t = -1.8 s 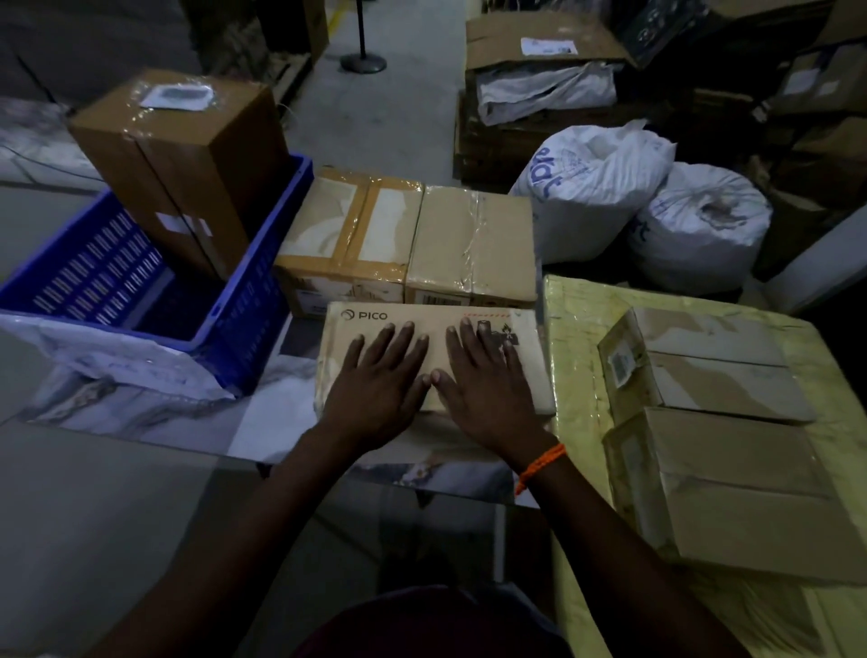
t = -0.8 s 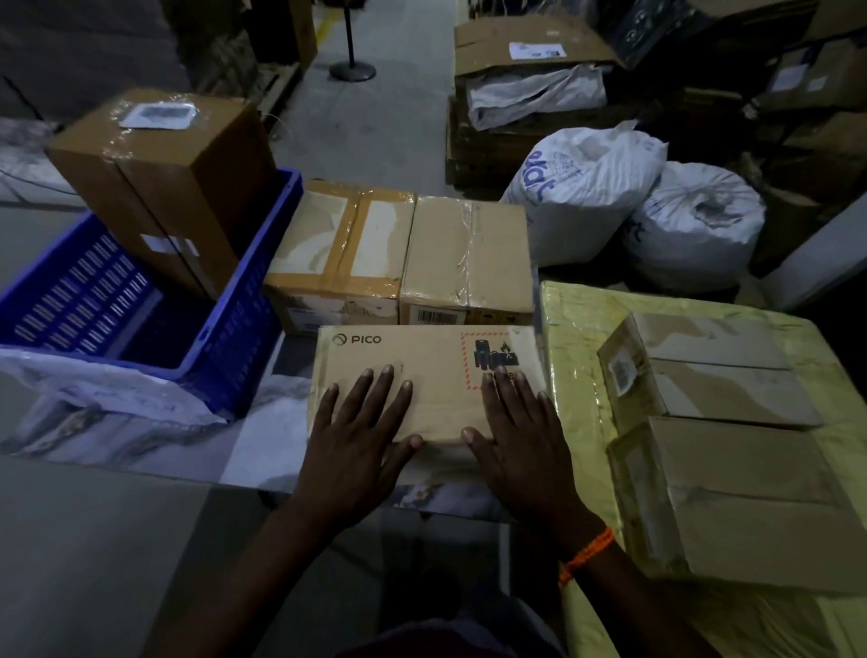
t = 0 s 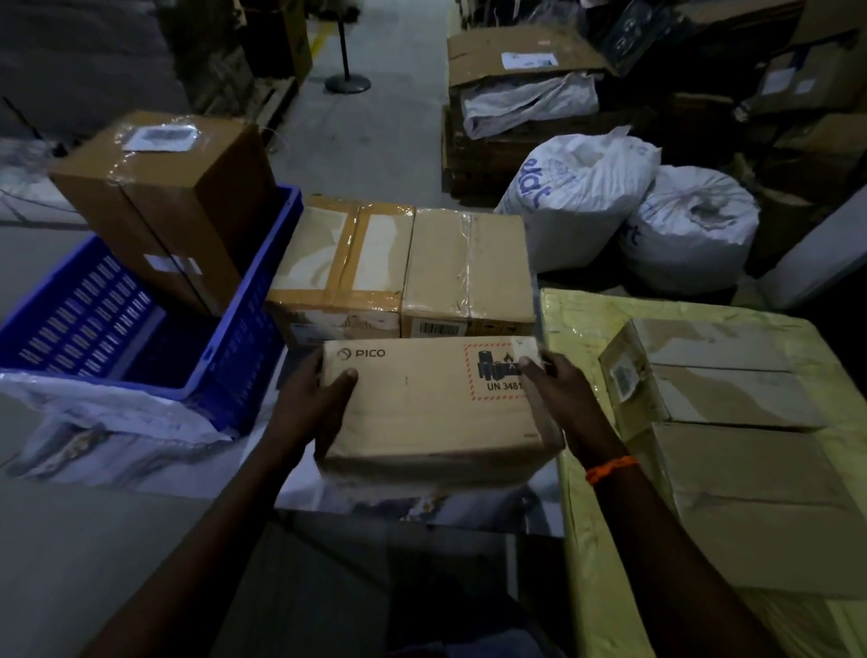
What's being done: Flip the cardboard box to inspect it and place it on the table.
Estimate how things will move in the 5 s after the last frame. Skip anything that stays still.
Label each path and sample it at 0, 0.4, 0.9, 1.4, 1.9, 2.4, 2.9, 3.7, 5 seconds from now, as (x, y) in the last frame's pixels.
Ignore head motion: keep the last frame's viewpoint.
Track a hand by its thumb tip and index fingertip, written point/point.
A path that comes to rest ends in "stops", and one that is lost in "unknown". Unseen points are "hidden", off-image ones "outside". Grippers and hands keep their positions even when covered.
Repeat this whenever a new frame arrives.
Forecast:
PICO cardboard box with torn pale patches: (436, 412) (432, 443) (430, 461) (431, 456) (433, 453) (432, 453) (447, 450) (381, 450) (412, 417)
left hand: (352, 373)/(346, 354) (311, 412)/(307, 393) (326, 519)/(320, 465) (410, 447)/(399, 402) (408, 475)/(398, 426) (396, 512)/(386, 456) (411, 501)/(368, 436) (358, 482)/(291, 392) (388, 411)/(383, 365)
right hand: (520, 360)/(524, 355) (551, 387)/(549, 389) (522, 505)/(539, 477) (446, 436)/(470, 392) (450, 465)/(465, 415) (453, 507)/(465, 456) (518, 445)/(539, 428) (409, 472)/(374, 413) (412, 407)/(429, 353)

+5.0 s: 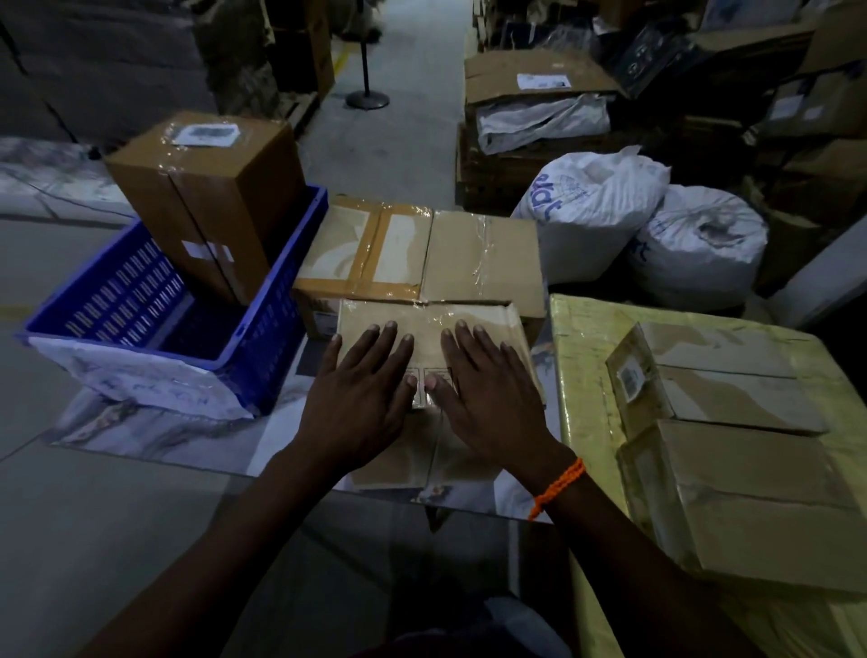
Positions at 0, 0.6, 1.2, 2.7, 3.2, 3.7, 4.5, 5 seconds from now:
PICO cardboard box with torn pale patches: (431, 387) (432, 390) (416, 401) (408, 472) (430, 400) (434, 401) (437, 397) (439, 396)
left hand: (411, 378)/(405, 340) (398, 418)/(406, 379) (343, 375)/(340, 352) (324, 404)/(328, 402) (328, 373)/(340, 378) (402, 386)/(406, 345) (405, 428)/(413, 385) (363, 466)/(351, 429)
right hand: (433, 375)/(448, 331) (463, 423)/(467, 380) (476, 370)/(487, 342) (483, 367)/(467, 372) (532, 364)/(523, 380) (453, 374)/(476, 339) (466, 432)/(464, 382) (484, 492)/(523, 436)

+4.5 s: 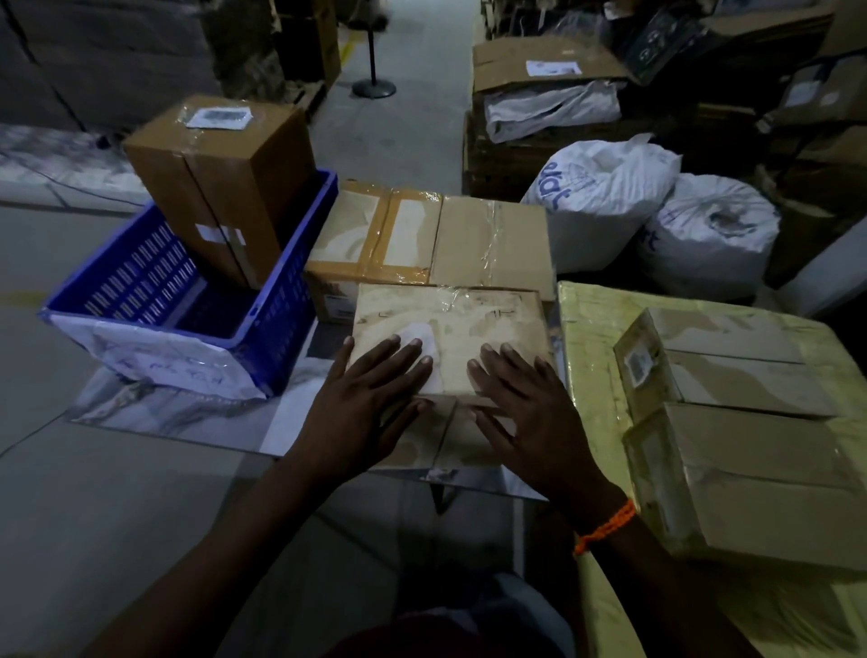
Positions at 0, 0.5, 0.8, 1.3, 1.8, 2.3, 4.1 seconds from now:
PICO cardboard box with torn pale patches: (450, 372) (450, 372) (427, 392) (396, 438) (399, 435) (397, 325) (366, 195)
left hand: (418, 402)/(425, 361) (376, 440)/(364, 405) (355, 420)/(340, 399) (340, 438)/(329, 414) (336, 494)/(328, 465) (308, 370)/(286, 336) (410, 291)/(401, 265)
right hand: (478, 407)/(475, 359) (494, 465)/(532, 415) (478, 456)/(504, 406) (446, 448)/(466, 399) (458, 495)/(484, 432) (471, 395)/(499, 338) (523, 354)/(546, 326)

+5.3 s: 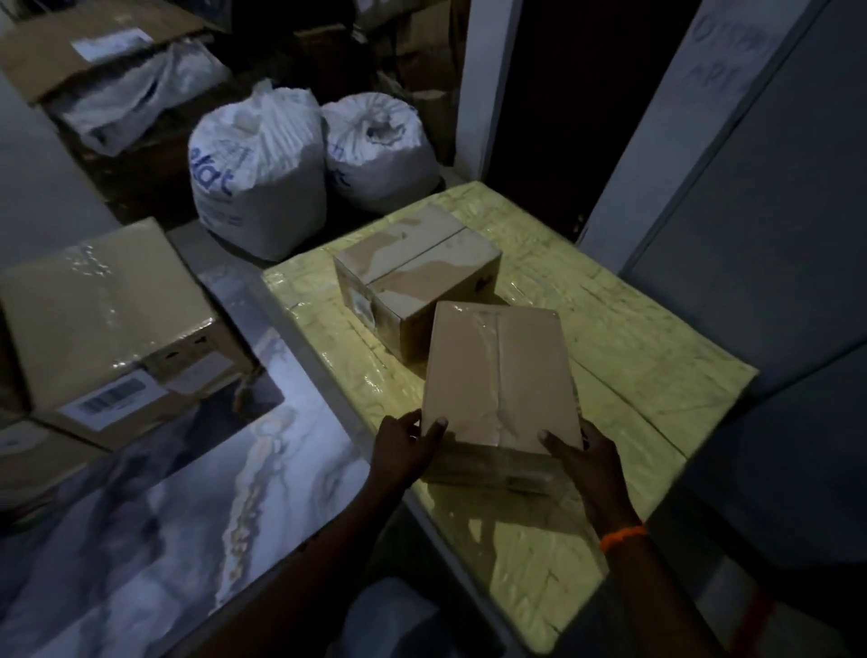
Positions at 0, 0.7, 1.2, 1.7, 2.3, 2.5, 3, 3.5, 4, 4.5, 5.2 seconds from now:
PICO cardboard box with clear tape: (499, 393) (200, 506) (114, 573) (123, 575) (155, 566) (141, 573) (71, 518) (124, 522) (116, 529) (54, 620) (145, 599)
left hand: (447, 413)/(434, 415) outside outside outside outside outside outside outside outside outside outside
right hand: (541, 433)/(555, 417) (310, 554)/(306, 491) (239, 589)/(238, 514) (258, 589)/(251, 518) (131, 490)/(150, 452) (123, 458)/(142, 444) (123, 416)/(121, 414) (211, 466)/(248, 430) (87, 433)/(101, 420) (78, 456)/(80, 489) (230, 530)/(230, 528)

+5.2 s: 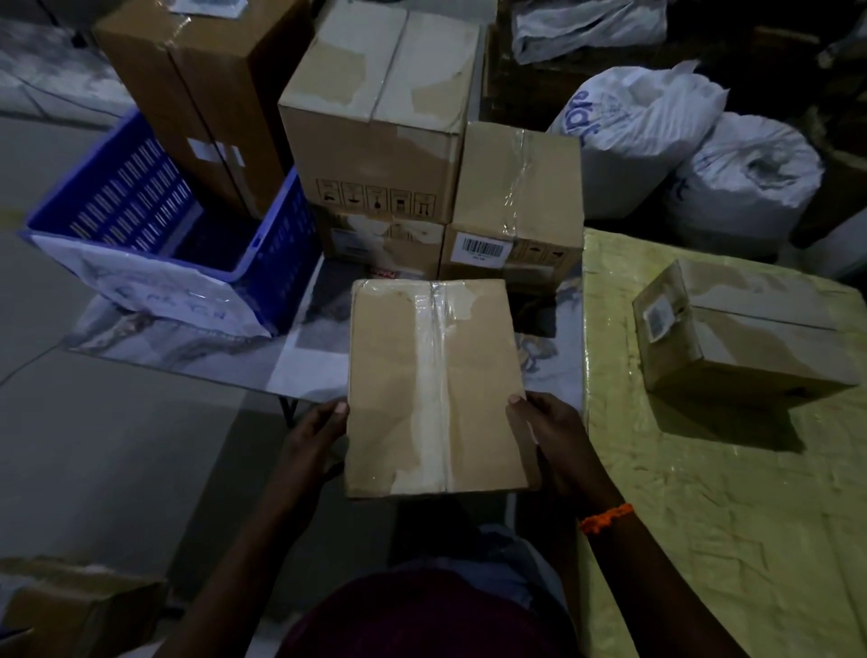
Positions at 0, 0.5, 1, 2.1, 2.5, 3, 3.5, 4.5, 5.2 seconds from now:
PICO cardboard box with clear tape: (438, 387) (438, 388) (438, 400) (555, 334) (438, 310) (429, 321) (498, 343) (477, 379) (489, 387)
left hand: (344, 405)/(360, 397) (358, 292)/(365, 292) (362, 321)/(365, 309) (537, 368)/(541, 323) (453, 305)/(408, 242) (348, 327)/(321, 283) (417, 354)/(389, 316) (346, 415)/(366, 411) (400, 320)/(407, 322)
right hand: (513, 397)/(508, 395) (503, 290)/(494, 306) (516, 300)/(503, 292) (649, 343)/(653, 324) (494, 320)/(481, 287) (533, 337)/(527, 332) (595, 360)/(596, 349) (607, 422)/(583, 410) (579, 329)/(570, 334)

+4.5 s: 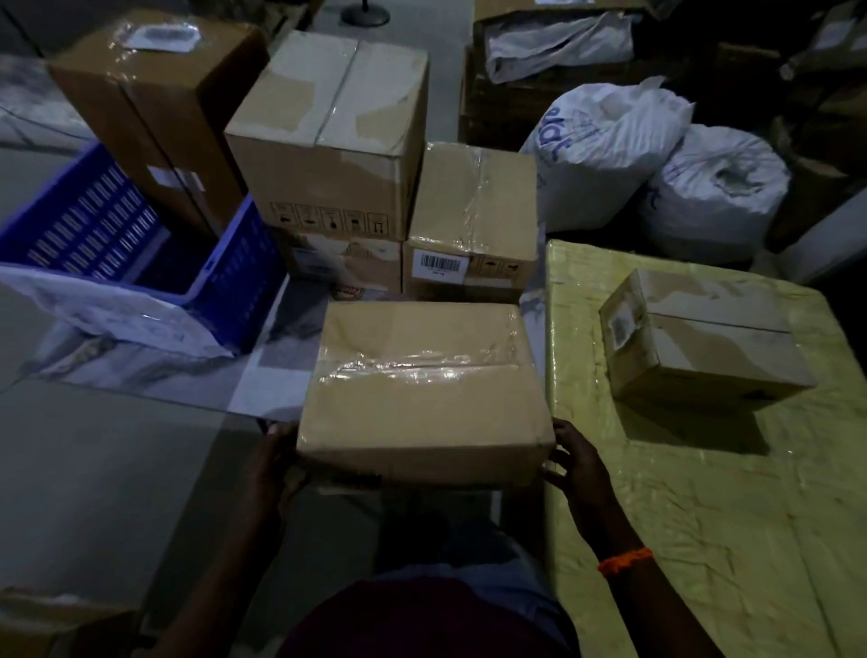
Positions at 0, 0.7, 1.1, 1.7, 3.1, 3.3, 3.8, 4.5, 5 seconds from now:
PICO cardboard box with clear tape: (425, 393) (435, 401) (456, 355) (452, 357) (454, 353) (459, 357) (441, 365) (440, 399) (442, 392)
left hand: (289, 434)/(313, 429) (344, 337)/(353, 340) (315, 338)/(319, 339) (342, 383)/(331, 371) (434, 382)/(418, 336) (439, 380)/(419, 338) (360, 372)/(327, 324) (337, 454)/(340, 452) (396, 426)/(372, 383)
right hand: (557, 432)/(535, 421) (524, 341)/(515, 346) (575, 334)/(567, 330) (573, 385)/(574, 372) (502, 381)/(494, 346) (510, 367)/(504, 336) (522, 343)/(534, 307) (546, 398)/(544, 399) (476, 390)/(491, 348)

